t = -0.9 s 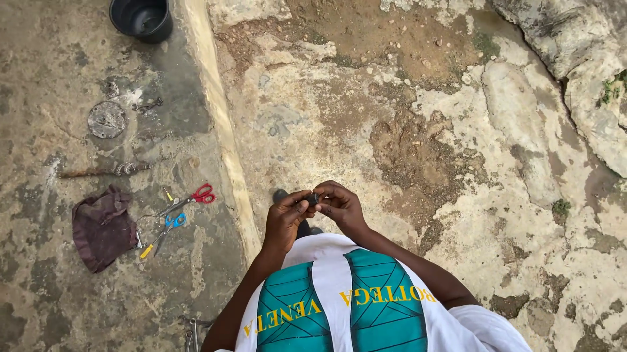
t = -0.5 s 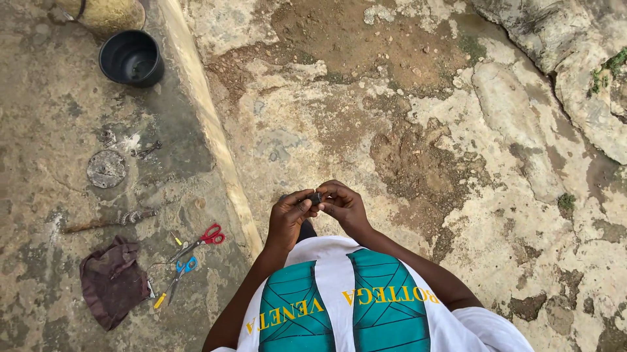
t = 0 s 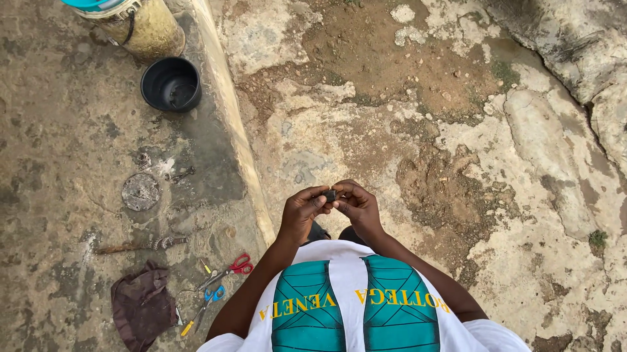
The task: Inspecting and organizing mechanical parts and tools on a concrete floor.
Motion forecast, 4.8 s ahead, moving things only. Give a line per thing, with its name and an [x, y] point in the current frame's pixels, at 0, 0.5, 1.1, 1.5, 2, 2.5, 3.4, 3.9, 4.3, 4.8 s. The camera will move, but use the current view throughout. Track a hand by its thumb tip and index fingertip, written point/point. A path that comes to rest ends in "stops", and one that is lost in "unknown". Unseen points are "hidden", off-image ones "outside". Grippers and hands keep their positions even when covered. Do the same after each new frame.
small dark metal nut: [330, 196] [306, 159] [305, 63] [309, 38] outside outside outside outside outside outside
left hand: [322, 198]/[327, 189] [299, 163]/[303, 155] [303, 69]/[303, 64] [307, 45]/[306, 40] outside outside outside outside outside outside
right hand: [335, 205]/[334, 191] [312, 166]/[309, 152] [312, 67]/[308, 54] [314, 43]/[311, 32] outside outside outside outside outside outside

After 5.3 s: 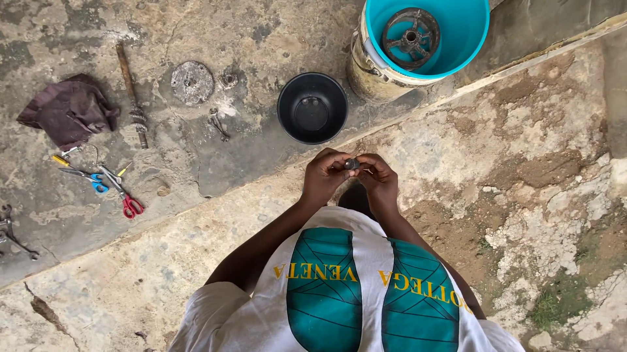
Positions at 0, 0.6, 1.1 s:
small dark metal nut: [352, 164] [332, 142] hidden
left hand: [351, 172]/[349, 157] [334, 147]/[329, 136] [330, 134]/[324, 120]
right hand: [356, 171]/[358, 160] [341, 148]/[337, 139] [329, 130]/[327, 123]

